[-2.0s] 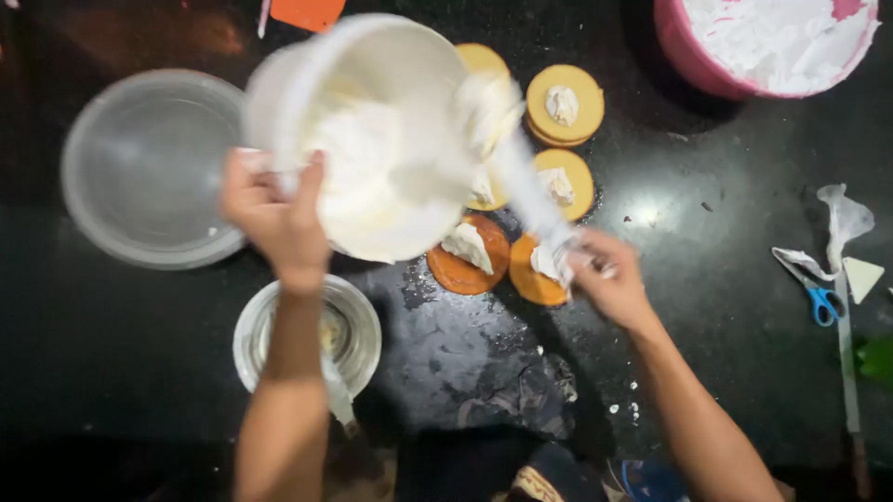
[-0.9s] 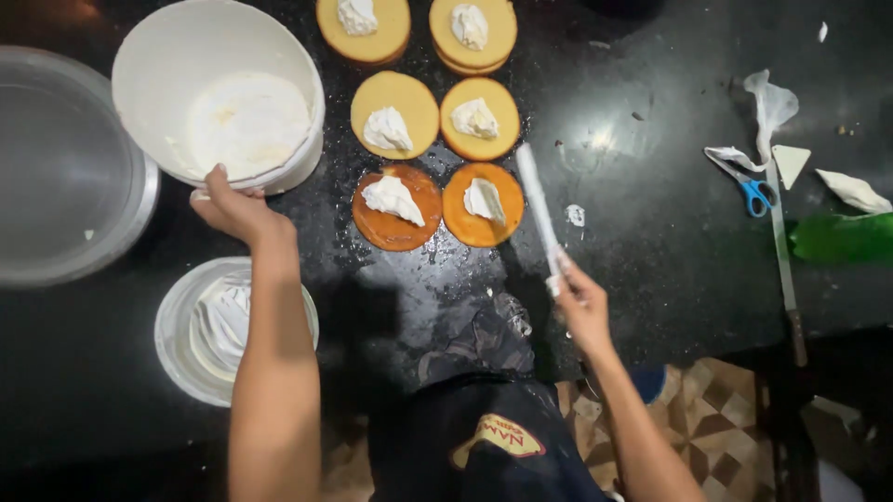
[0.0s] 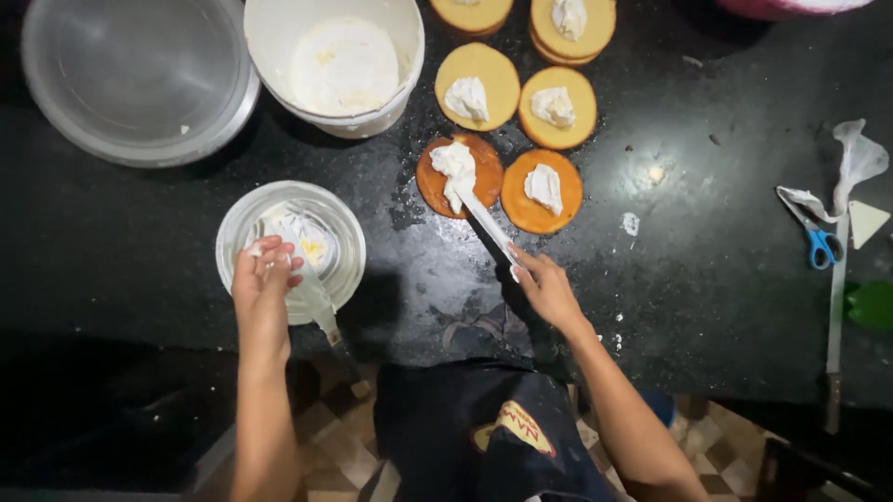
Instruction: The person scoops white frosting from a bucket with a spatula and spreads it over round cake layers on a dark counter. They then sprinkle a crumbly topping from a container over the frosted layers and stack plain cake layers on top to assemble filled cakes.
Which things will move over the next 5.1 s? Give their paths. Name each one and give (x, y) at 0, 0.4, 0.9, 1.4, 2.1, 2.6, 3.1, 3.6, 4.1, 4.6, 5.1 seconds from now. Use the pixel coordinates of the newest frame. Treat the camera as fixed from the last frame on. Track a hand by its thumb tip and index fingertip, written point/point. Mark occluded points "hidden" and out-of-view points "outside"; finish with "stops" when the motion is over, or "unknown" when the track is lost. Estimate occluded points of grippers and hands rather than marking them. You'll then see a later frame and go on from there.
long metal frosting spatula: (491, 230) (469, 210) (508, 247) (574, 265) (405, 141) (610, 140) (555, 141) (532, 133) (603, 56) (471, 50) (525, 136)
dark wiping cloth: (486, 332) (486, 332) (486, 332) (486, 332) (486, 332) (486, 332) (516, 329) (420, 302) stops
left hand: (286, 252)/(281, 240) (286, 269)/(291, 260) (324, 284)/(321, 268) (368, 274)/(363, 260) (382, 283)/(376, 267) (458, 320)/(444, 297) (560, 323)/(548, 283) (434, 264)/(409, 244) stops
right hand: (519, 272)/(515, 246) (493, 239)/(476, 229) (531, 298)/(533, 265) (583, 306)/(588, 282) (437, 198)/(432, 165) (638, 184)/(636, 157) (591, 167)/(566, 151) (576, 158)/(569, 141) (632, 95)/(629, 63) (501, 98)/(494, 68) (555, 163)/(543, 137)

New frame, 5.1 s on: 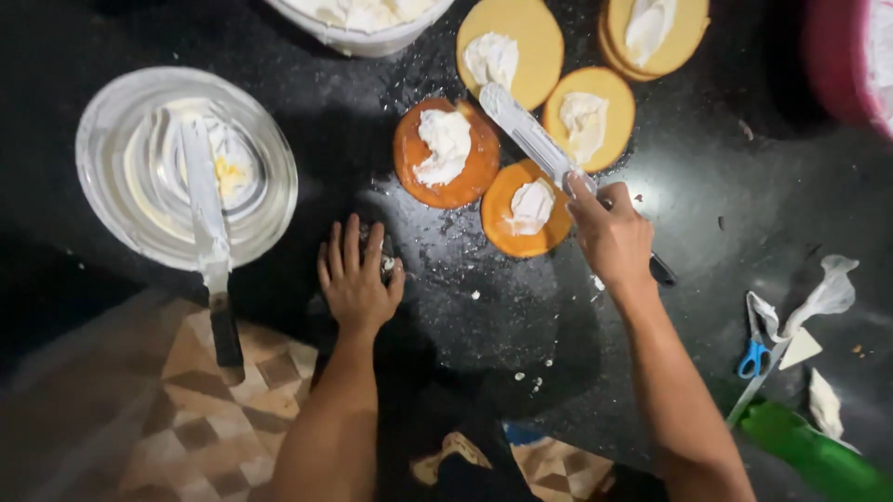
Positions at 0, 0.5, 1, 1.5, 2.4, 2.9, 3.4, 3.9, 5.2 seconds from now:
long metal frosting spatula: (555, 165) (575, 187) (474, 76) (481, 236) (554, 260) (560, 243) (540, 261) (557, 251) (591, 158)
right hand: (573, 209)/(575, 176) (609, 218)/(602, 188) (497, 141)/(495, 89) (509, 282)/(507, 257) (551, 303)/(563, 278) (555, 292)/(565, 267) (552, 295)/(559, 275) (555, 296)/(560, 271) (589, 213)/(598, 184)

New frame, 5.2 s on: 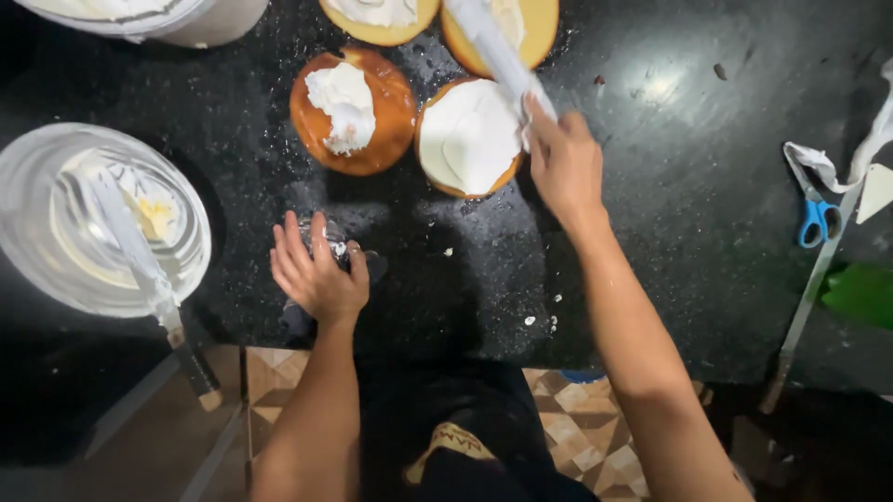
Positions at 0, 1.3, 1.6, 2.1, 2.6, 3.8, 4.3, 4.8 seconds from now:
long metal frosting spatula: (513, 72) (550, 60) outside outside outside outside outside outside
dark wiping cloth: (332, 268) (332, 261) (328, 260) (329, 258) (333, 259) (333, 250) stops
right hand: (534, 135)/(530, 99) (565, 118)/(563, 81) (564, 28)/outside outside outside outside outside outside

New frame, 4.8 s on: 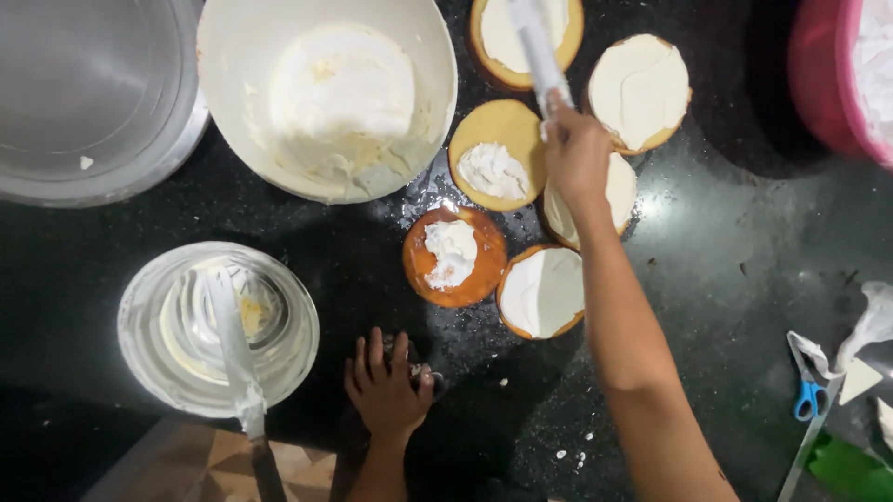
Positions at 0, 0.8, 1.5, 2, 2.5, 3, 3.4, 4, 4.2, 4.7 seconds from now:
long metal frosting spatula: (546, 72) (573, 69) (536, 189) (549, 184) (542, 196) (540, 195) (518, 208) (528, 215) (545, 217) (501, 306)
right hand: (551, 124)/(551, 95) (573, 112)/(582, 80) (550, 237)/(550, 210) (551, 241)/(555, 212) (544, 245)/(543, 225) (544, 246)/(549, 221) (529, 254)/(531, 227) (554, 261)/(558, 232) (557, 280)/(559, 253) (522, 346)/(523, 319)

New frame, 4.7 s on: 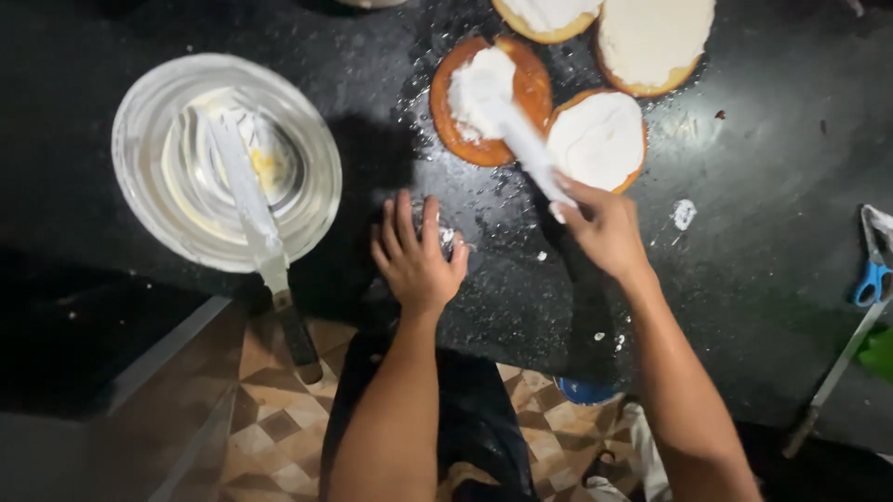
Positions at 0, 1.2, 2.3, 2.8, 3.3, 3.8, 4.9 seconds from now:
long metal frosting spatula: (536, 160) (524, 158) (506, 180) (513, 179) (478, 14) outside outside
right hand: (559, 204)/(561, 174) (536, 208)/(538, 176) (523, 223)/(525, 198) (532, 233)/(526, 204) (483, 55)/outside outside outside

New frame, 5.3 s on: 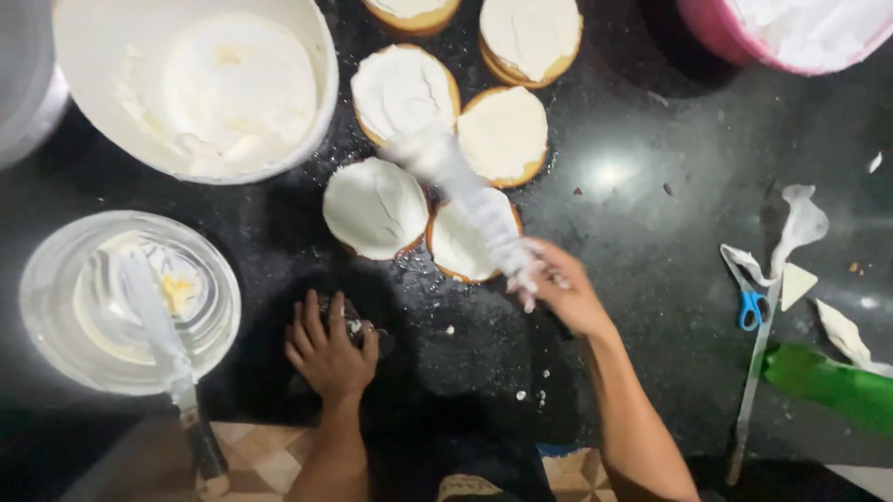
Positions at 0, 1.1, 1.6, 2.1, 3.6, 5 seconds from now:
long metal frosting spatula: (491, 226) (503, 187) (514, 183) (441, 154) (409, 254) outside
right hand: (514, 283)/(503, 250) (525, 239)/(518, 209) (529, 227)/(533, 219) (468, 194)/(467, 169) (436, 307)/(432, 265) (530, 54)/(523, 7)

